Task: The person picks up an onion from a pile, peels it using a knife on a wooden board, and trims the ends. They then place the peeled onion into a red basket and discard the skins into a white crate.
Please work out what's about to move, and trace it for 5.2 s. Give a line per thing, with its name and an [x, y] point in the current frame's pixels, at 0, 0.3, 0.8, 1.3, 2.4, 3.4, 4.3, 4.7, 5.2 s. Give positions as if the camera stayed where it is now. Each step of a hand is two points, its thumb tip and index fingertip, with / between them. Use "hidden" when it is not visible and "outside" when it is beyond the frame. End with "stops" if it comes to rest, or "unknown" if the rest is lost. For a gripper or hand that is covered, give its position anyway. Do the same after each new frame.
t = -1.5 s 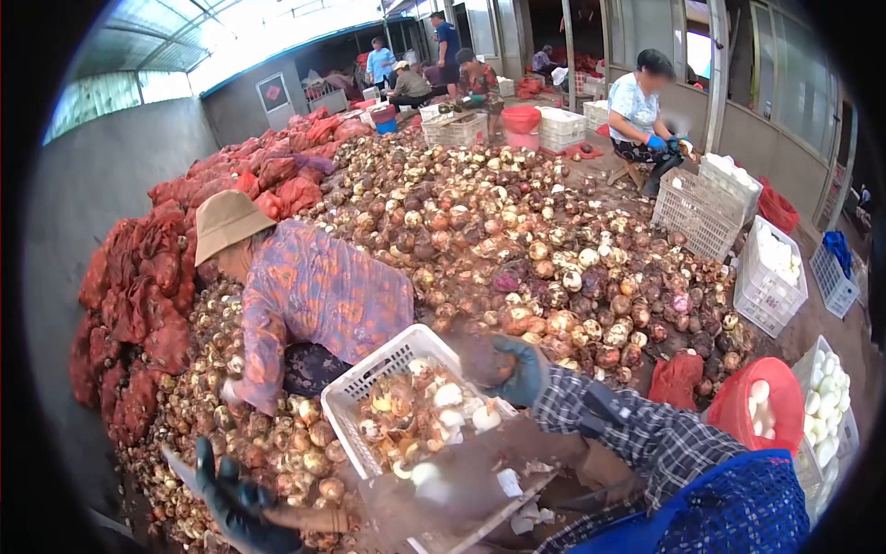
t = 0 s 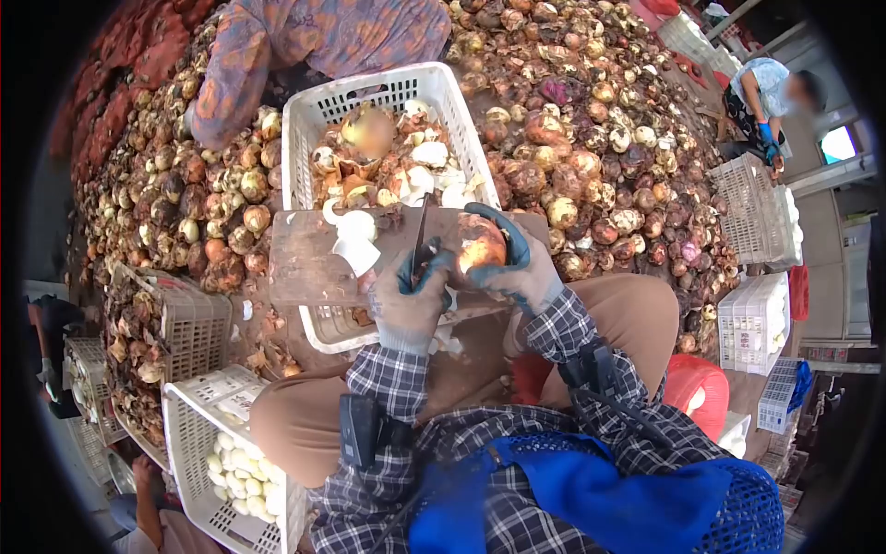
onion: [479, 247] [480, 250] [485, 247] [493, 242] [486, 245] [482, 241] [473, 239] [462, 229] [480, 226]
knife with wooden handle: [418, 256] [408, 239] [388, 233] [384, 225] [454, 285] [469, 294] [466, 280] [468, 274] [450, 269]
left hand: [442, 264]/[434, 250] [438, 246]/[432, 233] [410, 244]/[385, 214] [395, 247]/[376, 224] [458, 311]/[444, 279] [475, 326]/[457, 289] [480, 302]/[454, 289] [487, 299]/[460, 288] [453, 287]/[431, 282]
right hand: [478, 282]/[478, 214] [484, 282]/[485, 218] [487, 273]/[489, 214] [506, 264]/[501, 208] [502, 264]/[499, 212] [500, 265]/[493, 210] [483, 254]/[482, 203] [467, 208]/[471, 190] [483, 200]/[469, 186]

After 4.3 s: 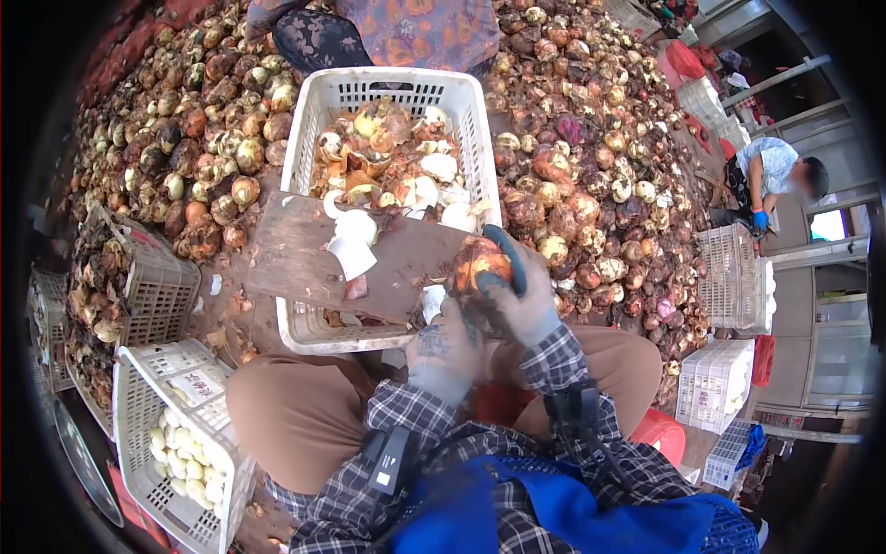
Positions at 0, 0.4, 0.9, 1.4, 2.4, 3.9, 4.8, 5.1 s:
onion: [480, 266] [469, 252] [485, 252] [472, 270] [495, 294] [525, 268] [520, 235] [559, 211]
knife with wooden handle: [461, 305] [463, 298] [446, 290] [429, 281] [495, 321] [457, 321] [408, 164] [393, 160]
left hand: [471, 330]/[447, 311] [478, 327]/[452, 311] [446, 310]/[423, 299] [446, 285]/[428, 280] [489, 366]/[467, 326] [458, 343]/[441, 335] [462, 213]/[425, 176] [421, 194]/[411, 178]
right hand: [487, 283]/[496, 231] [479, 233]/[485, 215] [494, 227]/[481, 209] [478, 273]/[483, 231] [526, 275]/[517, 253] [522, 278]/[536, 240] [538, 249]/[506, 188] [600, 246]/[554, 175]

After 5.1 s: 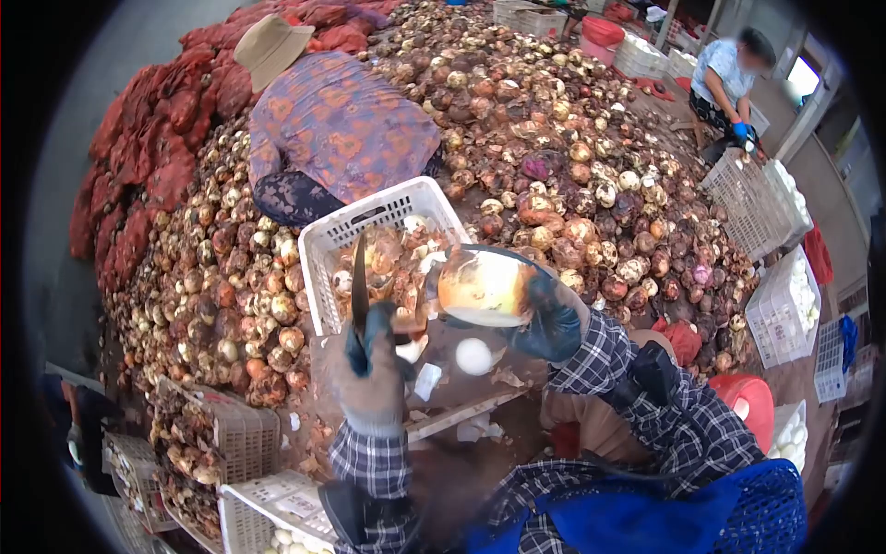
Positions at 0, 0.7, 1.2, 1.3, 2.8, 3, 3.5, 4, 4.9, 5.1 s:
onion: [486, 287] [508, 281] [517, 255] [514, 258] [503, 280] [503, 276] [493, 288] [470, 315] [480, 314] [502, 282]
knife with wooden handle: [360, 307] [458, 361] [459, 352] [460, 350] [446, 338] [438, 333] [387, 314] [359, 310] [374, 299] [425, 323]
left hand: [383, 323]/[381, 310] [465, 385]/[454, 350] [464, 386]/[453, 348] [465, 387]/[454, 346] [446, 369]/[420, 324] [448, 370]/[431, 333] [442, 348]/[393, 302] [388, 312]/[399, 303] [406, 302]/[382, 294] [447, 341]/[423, 303]
right hand: [525, 299]/[476, 258] [506, 344]/[498, 219] [549, 280]/[518, 218] [543, 288]/[512, 220] [517, 305]/[487, 241] [514, 321]/[496, 231] [508, 285]/[481, 257] [486, 318]/[456, 283] [507, 343]/[462, 274] [531, 321]/[487, 239]

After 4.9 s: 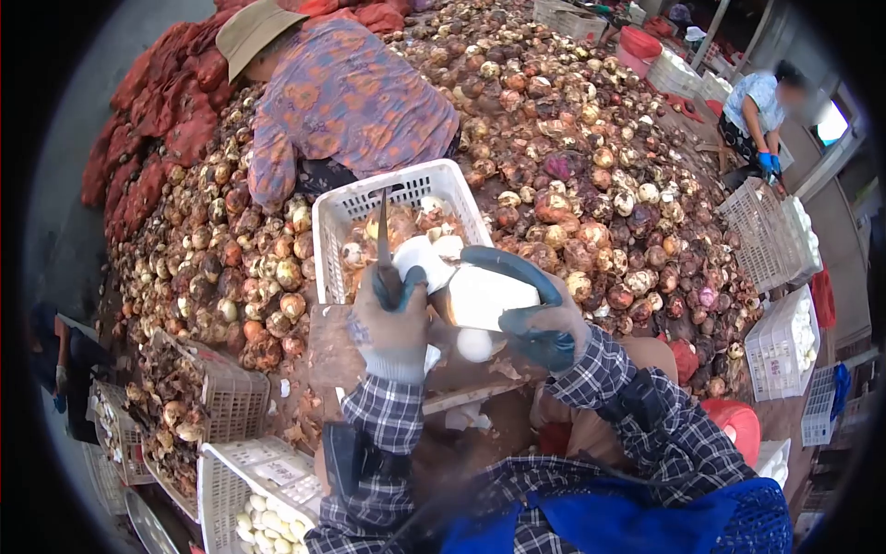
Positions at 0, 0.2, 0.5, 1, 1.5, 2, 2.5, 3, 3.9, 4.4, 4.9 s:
onion: [491, 298] [518, 268] [533, 251] [525, 264] [517, 277] [491, 307] [500, 308] [515, 290] [510, 282] [516, 276] [521, 280]
knife with wooden handle: [386, 270] [435, 300] [472, 314] [456, 306] [436, 321] [419, 297] [420, 304] [479, 329] [429, 322] [462, 324] [439, 328]
left hand: [418, 277]/[394, 266] [455, 321]/[436, 279] [470, 347]/[457, 294] [462, 341]/[450, 297] [441, 360]/[445, 340] [449, 334]/[438, 312] [449, 326]/[445, 315] [453, 354]/[453, 302] [439, 339]/[427, 301] [464, 351]/[445, 303] [434, 346]/[423, 304]
right hand: [515, 330]/[478, 256] [542, 310]/[507, 224] [557, 299]/[533, 218] [508, 319]/[542, 204] [540, 313]/[505, 236] [508, 350]/[482, 249] [509, 308]/[482, 274] [534, 292]/[504, 251] [523, 284]/[503, 251] [536, 288]/[519, 242] [526, 315]/[517, 237]

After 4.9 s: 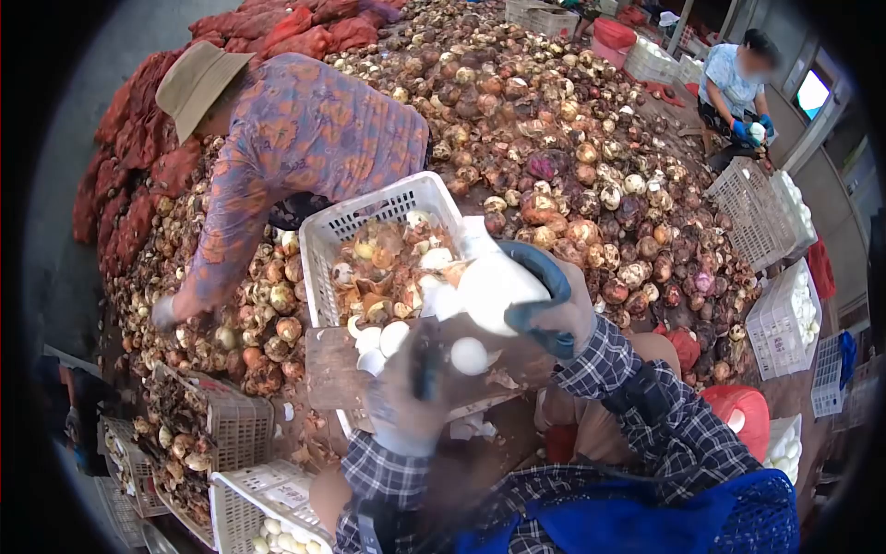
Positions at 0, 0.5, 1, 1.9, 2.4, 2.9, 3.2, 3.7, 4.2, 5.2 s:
onion: [503, 292] [496, 308] [494, 311] [480, 334] [478, 343] [450, 336] [482, 324] [490, 286] [491, 289] [459, 333]
knife with wooden handle: [426, 346] [453, 353] [424, 355] [389, 328] [392, 316] [365, 328] [358, 323] [481, 338] [440, 335] [361, 325]
left hand: [423, 364]/[408, 324] [428, 386]/[425, 325] [434, 378]/[419, 335] [424, 341]/[421, 333] [424, 344]/[432, 331] [391, 336]/[400, 322] [398, 331]/[400, 326] [465, 368]/[442, 320] [446, 356]/[429, 311] [408, 342]/[406, 331]
right hand: [510, 328]/[496, 249] [511, 314]/[485, 272] [500, 321]/[483, 272] [497, 330]/[459, 299] [499, 353]/[450, 304] [460, 364]/[451, 294] [510, 319]/[452, 294] [522, 274]/[484, 267] [488, 327]/[498, 243] [470, 355]/[446, 297]

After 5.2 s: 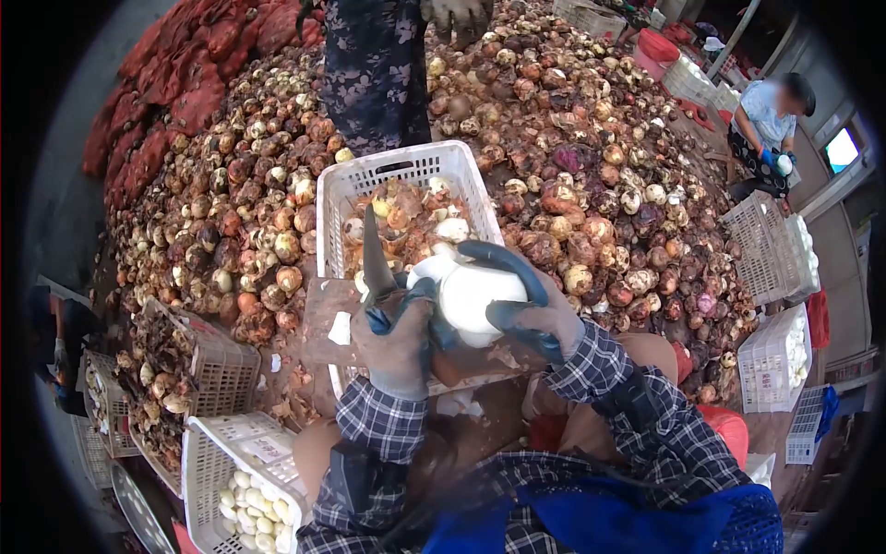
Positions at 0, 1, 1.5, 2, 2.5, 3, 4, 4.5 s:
onion: [482, 298] [519, 262] [515, 269] [503, 270] [515, 266] [523, 269] [726, 322] [737, 475]
knife with wooden handle: [379, 274] [462, 298] [464, 303] [424, 305] [390, 277] [416, 282] [431, 344] [441, 303]
left hand: [427, 299]/[424, 288] [452, 332]/[437, 274] [456, 338]/[433, 280] [435, 317]/[425, 273] [408, 280]/[394, 265] [431, 303]/[417, 284] [453, 319]/[452, 313] [459, 311]/[455, 308]
right hand: [491, 321]/[473, 260] [531, 260]/[512, 236] [530, 279]/[511, 233] [516, 306]/[500, 225] [558, 256]/[489, 235] [576, 239]/[480, 239] [765, 317]/[739, 286] [752, 462]/[746, 457]

